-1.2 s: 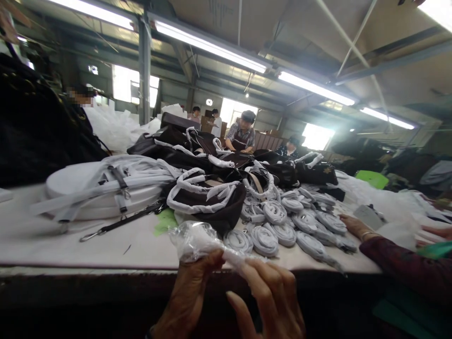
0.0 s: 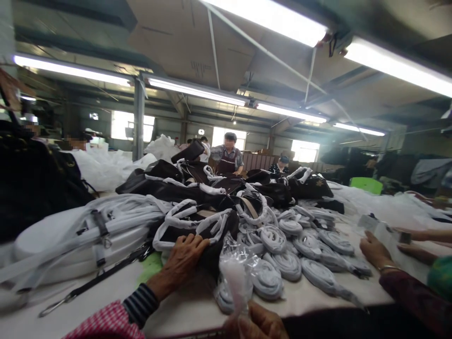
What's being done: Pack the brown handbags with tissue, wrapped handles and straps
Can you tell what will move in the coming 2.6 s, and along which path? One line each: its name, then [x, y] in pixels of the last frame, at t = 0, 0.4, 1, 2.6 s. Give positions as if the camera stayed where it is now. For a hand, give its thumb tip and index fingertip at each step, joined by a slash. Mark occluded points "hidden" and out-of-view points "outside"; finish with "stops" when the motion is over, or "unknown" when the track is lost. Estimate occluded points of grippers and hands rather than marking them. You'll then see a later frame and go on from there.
brown handbag with white-wrapped handles: [199, 235] [199, 202] [201, 234] [146, 269]
clear plastic bag with white contents: hidden [234, 282] hidden [245, 270]
left hand: [200, 256]/[210, 244] [197, 195]/[192, 196] [202, 239]/[206, 234] [139, 315]/[147, 309]

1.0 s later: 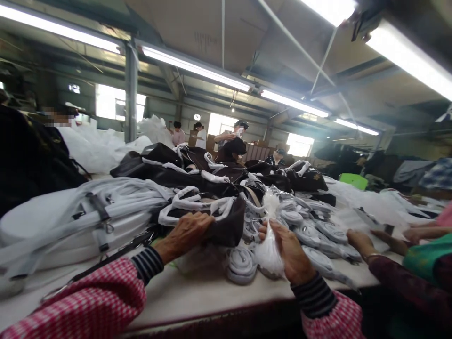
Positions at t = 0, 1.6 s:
brown handbag with white-wrapped handles: [210, 222] [162, 259]
left hand: [209, 227]/[213, 223] [156, 305]/[162, 298]

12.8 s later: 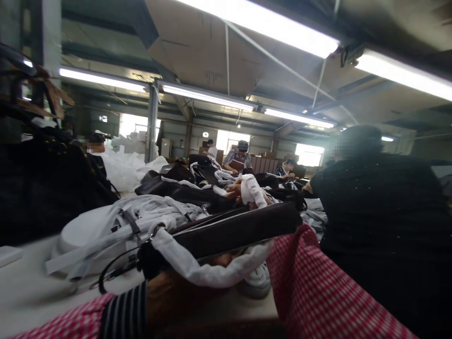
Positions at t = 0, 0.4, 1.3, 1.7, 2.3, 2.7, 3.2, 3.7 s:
brown handbag with white-wrapped handles: hidden [200, 245] [194, 243] [159, 253] [194, 294] [198, 306] [203, 297] [206, 294]

